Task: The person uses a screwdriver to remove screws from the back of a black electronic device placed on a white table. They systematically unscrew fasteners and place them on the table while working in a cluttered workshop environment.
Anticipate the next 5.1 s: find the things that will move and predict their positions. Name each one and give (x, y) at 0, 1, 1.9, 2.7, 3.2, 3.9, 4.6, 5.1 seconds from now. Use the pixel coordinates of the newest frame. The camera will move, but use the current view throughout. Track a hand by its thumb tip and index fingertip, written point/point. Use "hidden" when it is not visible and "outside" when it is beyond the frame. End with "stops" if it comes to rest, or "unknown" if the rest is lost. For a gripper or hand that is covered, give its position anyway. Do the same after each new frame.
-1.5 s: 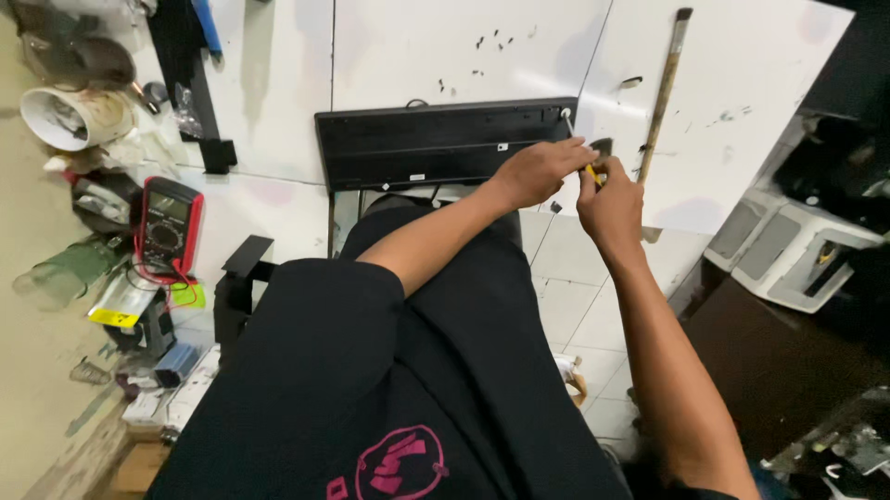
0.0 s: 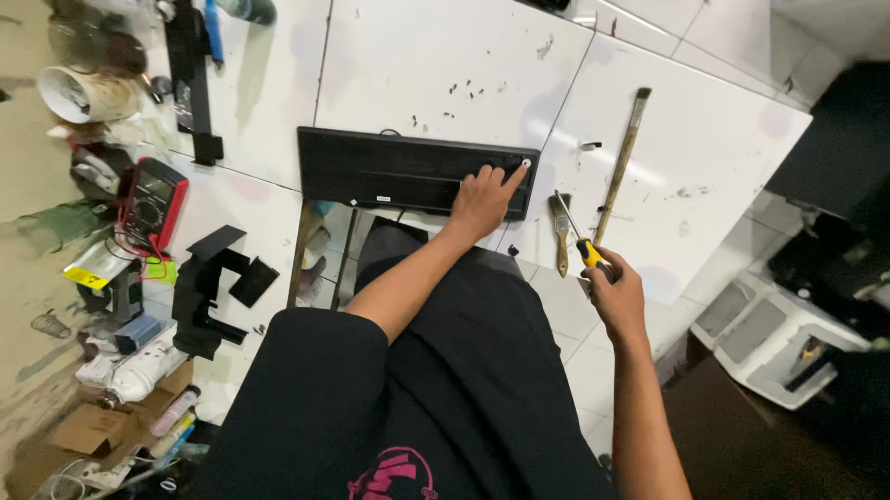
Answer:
yellow and black screwdriver: (584, 246) (611, 270) (474, 254) (519, 241) (517, 227) (527, 274) (523, 291) (528, 287)
left hand: (503, 196)/(523, 168) (463, 85)/(471, 96) (395, 305)/(391, 281) (395, 247)/(409, 213) (394, 265)/(401, 238) (462, 219)/(458, 193) (466, 238)/(469, 206) (473, 234)/(477, 205)
right hand: (585, 273)/(593, 249) (615, 289)/(616, 275) (458, 264)/(467, 256) (501, 261)/(503, 249) (515, 255)/(525, 231) (525, 307)/(525, 272) (526, 306)/(528, 284) (534, 306)/(536, 283)

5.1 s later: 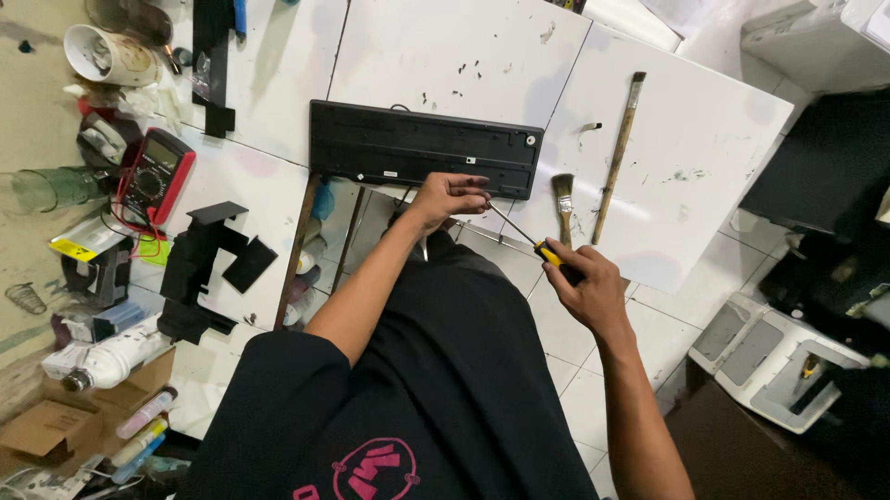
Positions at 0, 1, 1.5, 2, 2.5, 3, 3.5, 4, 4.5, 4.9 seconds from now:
yellow and black screwdriver: (541, 249) (558, 237) (565, 237) (566, 237) (549, 244) (570, 204) (525, 200) (542, 199) (541, 163) (539, 156)
small black screw: (488, 203) (500, 187) (508, 189) (508, 194) hidden hidden hidden hidden hidden hidden
left hand: (484, 204)/(487, 178) (496, 190)/(501, 170) (503, 189)/(508, 171) (505, 194)/(507, 176) (542, 205)/(539, 183) (508, 206)/(499, 176) (507, 213)/(505, 201) (515, 197)/(507, 189) (503, 195)/(507, 182) (506, 176)/(509, 165)
right hand: (547, 267)/(548, 244) (564, 254)/(567, 230) (573, 256)/(576, 232) (574, 255)/(575, 232) (552, 255)/(554, 241) (537, 214)/(543, 205) (502, 211)/(509, 212) (513, 206)/(515, 211) (525, 176)/(532, 178) (526, 174)/(535, 176)

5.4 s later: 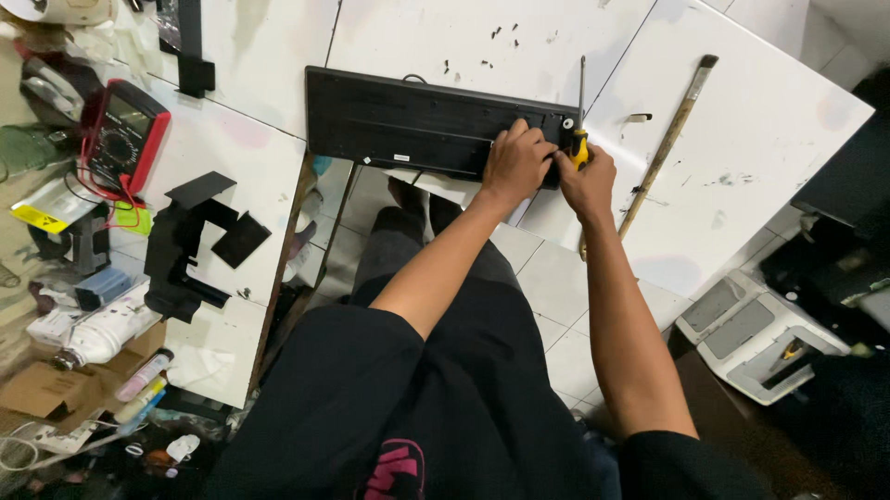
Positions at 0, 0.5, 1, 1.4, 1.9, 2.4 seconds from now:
yellow and black screwdriver: (580, 136) (603, 144) (603, 179) (593, 184) (591, 163) (584, 165)
left hand: (548, 161)/(553, 153) (552, 159)/(554, 148) (561, 140)/(556, 136) (560, 140)/(558, 141) (562, 181)/(560, 173) (556, 188)/(563, 153)
right hand: (558, 152)/(567, 155) (579, 152)/(578, 166) (585, 188)/(585, 197) (574, 191)/(575, 196) (564, 175)/(564, 177) (558, 179)/(562, 186)

